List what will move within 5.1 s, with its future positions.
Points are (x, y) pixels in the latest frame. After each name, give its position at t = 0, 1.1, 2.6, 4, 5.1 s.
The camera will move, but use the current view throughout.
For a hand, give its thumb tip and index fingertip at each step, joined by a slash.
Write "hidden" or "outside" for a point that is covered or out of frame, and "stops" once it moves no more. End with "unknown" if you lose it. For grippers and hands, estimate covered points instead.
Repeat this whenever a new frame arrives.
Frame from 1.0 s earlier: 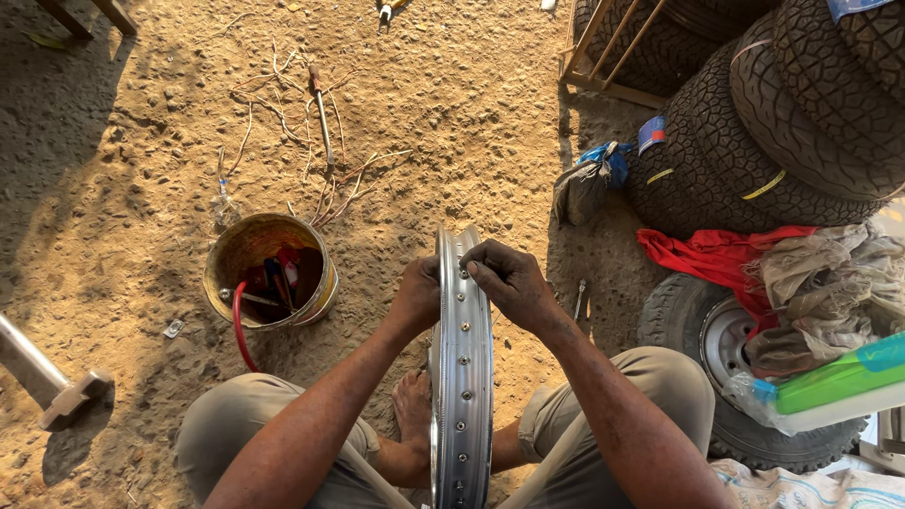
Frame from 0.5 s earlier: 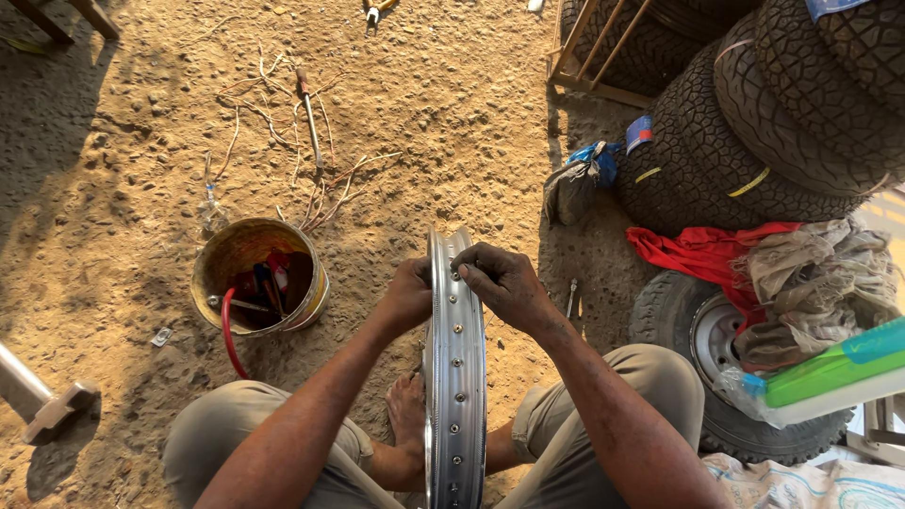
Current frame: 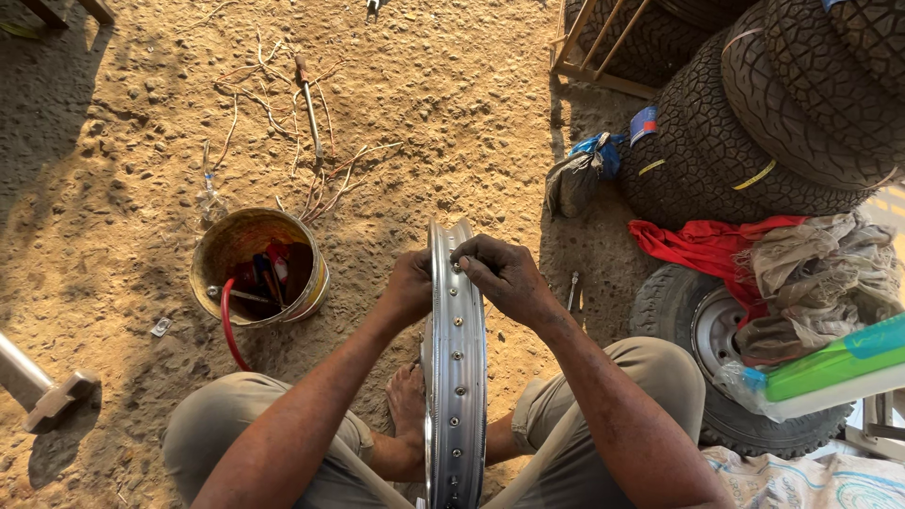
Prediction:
silver spoked wheel rim: (455, 363) (458, 362) (467, 327) (467, 355) (468, 354)
left hand: (461, 277)/(463, 276) (457, 282)/(462, 283) (469, 289)/(475, 273) (471, 299)/(479, 290) (469, 290)/(475, 280)
right hand: (462, 260)/(457, 262) (457, 261)/(463, 256) (477, 254)/(470, 253) (479, 278)/(478, 271) (468, 282)/(469, 271)

